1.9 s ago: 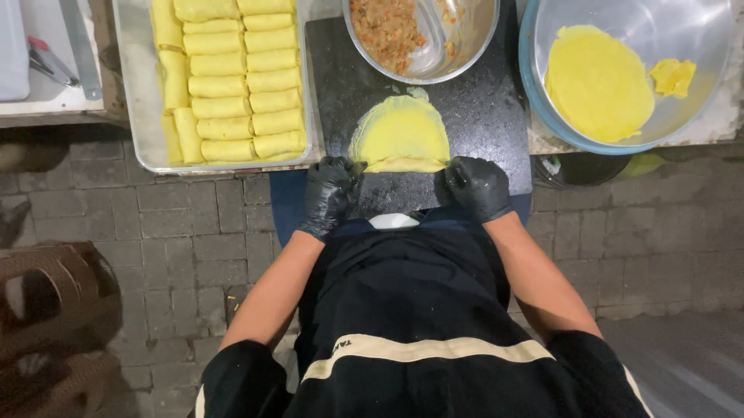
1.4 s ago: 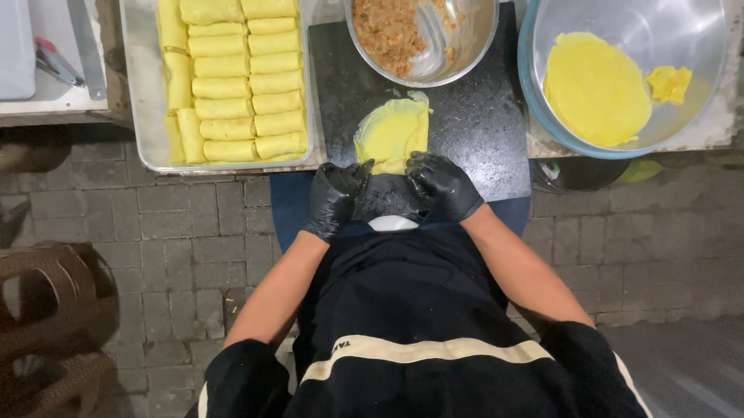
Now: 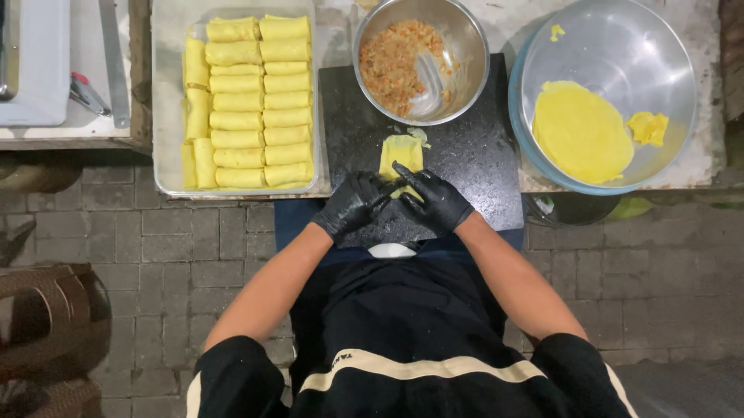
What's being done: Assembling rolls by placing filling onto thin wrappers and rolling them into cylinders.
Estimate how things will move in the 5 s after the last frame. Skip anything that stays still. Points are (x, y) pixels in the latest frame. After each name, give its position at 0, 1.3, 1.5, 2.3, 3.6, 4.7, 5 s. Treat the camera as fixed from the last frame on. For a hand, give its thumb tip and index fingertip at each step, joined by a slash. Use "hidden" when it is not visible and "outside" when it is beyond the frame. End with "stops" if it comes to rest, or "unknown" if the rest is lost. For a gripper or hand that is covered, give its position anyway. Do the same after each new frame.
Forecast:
thin yellow wrapper (roll): (402, 163) (401, 158) (401, 156) (402, 156) (401, 146) (403, 146) (403, 154)
left hand: (393, 198)/(395, 183) (395, 181)/(389, 165) (402, 165)/(394, 156) (399, 170)/(387, 161) (396, 144)/(381, 130) (388, 137)/(378, 138) (386, 148)/(387, 142)
right hand: (399, 193)/(394, 169) (409, 182)/(417, 169) (408, 169)/(416, 163) (404, 179)/(408, 163) (407, 150)/(411, 136) (401, 154)/(401, 138) (400, 168)/(403, 143)

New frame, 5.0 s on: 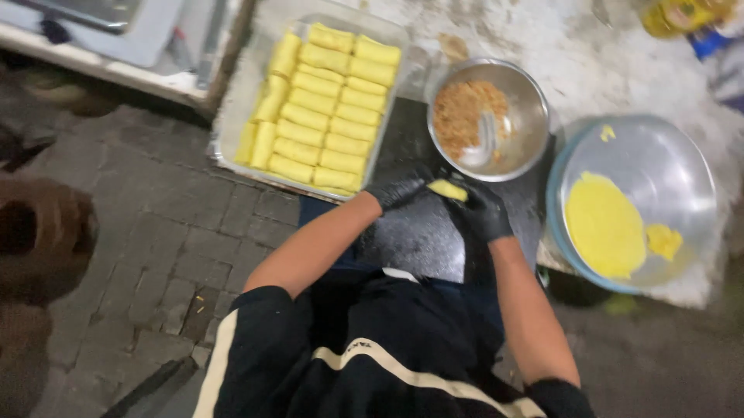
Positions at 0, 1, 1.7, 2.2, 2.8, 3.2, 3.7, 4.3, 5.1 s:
thin yellow wrapper (roll): (448, 189) (377, 177) (321, 69) (316, 70) (321, 73) stops
left hand: (433, 179)/(433, 174) (365, 186)/(372, 162) (297, 76)/(307, 48) (300, 77)/(298, 49) (398, 120)/(397, 104) (466, 164)/(468, 153) (495, 211)/(496, 204) (547, 218)/(553, 215) (618, 212)/(621, 206)
right hand: (445, 202)/(456, 181) (379, 195)/(382, 171) (334, 75)/(330, 61) (334, 77)/(330, 63) (464, 229)/(459, 226) (518, 282)/(501, 276) (654, 243)/(647, 236) (645, 230)/(639, 231) (640, 237)/(638, 235)

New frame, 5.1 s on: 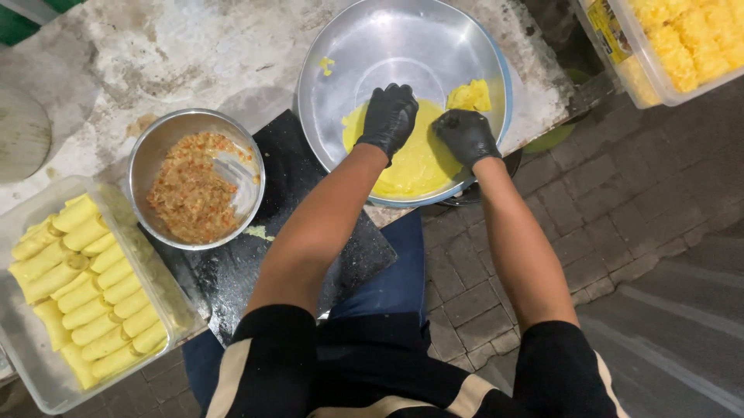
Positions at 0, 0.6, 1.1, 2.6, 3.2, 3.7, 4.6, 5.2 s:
thin yellow wrapper (roll): (409, 151) (407, 152) (406, 153) (402, 143) (401, 143) (404, 145) (382, 141) (255, 151)
left hand: (413, 113)/(412, 105) (438, 127)/(429, 118) (435, 128)/(441, 118) (427, 153)/(425, 152) (425, 153)/(424, 149) (417, 142)/(415, 141) (340, 154)/(344, 139) (190, 150)/(206, 139)
right hand: (436, 126)/(438, 123) (450, 124)/(446, 119) (443, 150)/(444, 145) (435, 139)/(440, 137) (436, 151)/(439, 136) (435, 156)/(438, 125) (370, 118)/(366, 108) (280, 125)/(282, 118)

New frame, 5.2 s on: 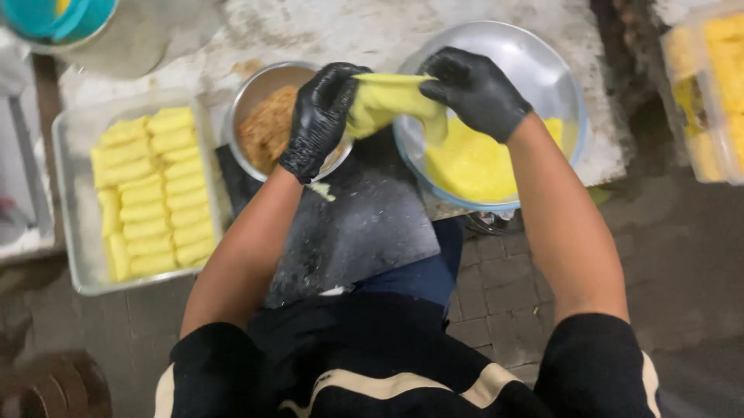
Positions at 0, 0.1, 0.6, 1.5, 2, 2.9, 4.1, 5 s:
thin yellow wrapper (roll): (393, 104) (366, 149) (295, 221) (313, 244) (309, 254) (314, 238) (318, 252) (311, 243)
left hand: (354, 82)/(365, 79) (322, 124)/(332, 116) (261, 219)/(257, 204) (297, 219)/(284, 209) (304, 228)/(301, 215) (284, 257)/(287, 232) (315, 213)/(317, 204) (292, 242)/(291, 216)
right hand: (422, 89)/(425, 84) (397, 124)/(399, 118) (305, 213)/(317, 199) (340, 233)/(342, 219) (310, 240)/(307, 219) (349, 263)/(343, 251) (330, 227)/(342, 221) (338, 235)/(330, 222)

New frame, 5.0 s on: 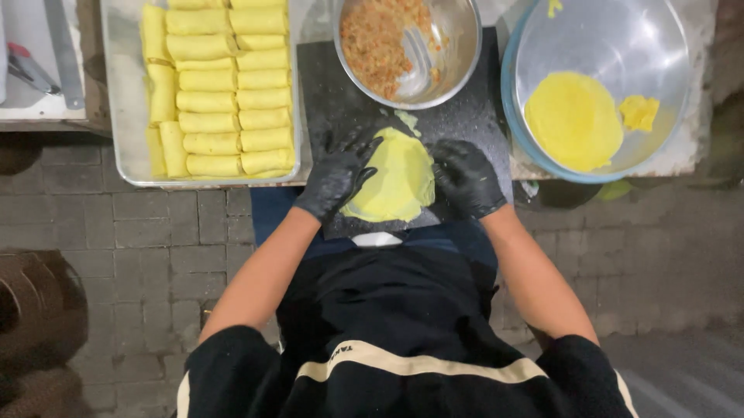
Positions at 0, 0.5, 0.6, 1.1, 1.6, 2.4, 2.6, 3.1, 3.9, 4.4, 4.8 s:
portion of orange-brown filling: hidden hidden hidden hidden (425, 81) (414, 97) (410, 99) (407, 100) (403, 75) (390, 172) (388, 183)
steel bowl of filling: (407, 39) (407, 39) (407, 39) (407, 39) (407, 39) (407, 39) (417, 40) (425, 44) (421, 43) (424, 61) (424, 61)
left hand: (378, 170)/(382, 141) (358, 121)/(360, 92) (344, 126)/(380, 101) (344, 121)/(388, 100) (372, 127)/(395, 106) (374, 128)/(395, 111) (375, 121)/(384, 91) (371, 115)/(386, 89) (359, 114)/(371, 80) (360, 140)/(350, 127) (376, 209)/(372, 196)
right hand: (435, 171)/(432, 155) (415, 35)/(397, 10) (411, 20)/(389, 6) (393, 28)/(402, 33) (412, 74)/(418, 72) (421, 97)/(406, 90) (423, 97)/(409, 89) (412, 103)/(399, 90) (408, 86)/(404, 58) (396, 173)/(388, 155) (379, 221)/(372, 202)

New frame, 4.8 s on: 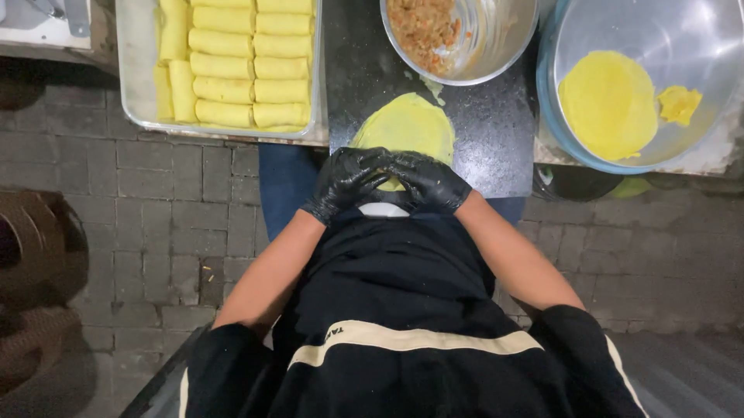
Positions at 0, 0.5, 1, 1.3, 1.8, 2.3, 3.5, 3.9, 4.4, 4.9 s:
thin yellow wrapper (roll): (402, 139) (402, 139) (402, 139) (402, 139) (402, 139) (402, 139) (412, 128) (409, 128) (408, 126) (407, 135)
portion of orange-brown filling: (405, 149) (400, 162) (405, 167) (401, 164) (401, 170) (401, 170) hidden hidden hidden hidden
left hand: (389, 175)/(387, 160) (394, 180)/(393, 146) (404, 178)/(408, 154) (393, 175)/(388, 149) (367, 157)/(369, 152) (381, 187)/(360, 185) (398, 150)/(393, 146) (381, 144)/(361, 124) (396, 166)/(401, 143) (360, 179)/(357, 167)
right hand: (390, 190)/(385, 169) (405, 181)/(416, 150) (420, 170)/(421, 158) (423, 169)/(425, 161) (468, 121)/(472, 109) (485, 24)/(496, 13) (423, 153)/(425, 145) (434, 151)/(437, 147) (406, 165)/(403, 148) (454, 174)/(453, 168)

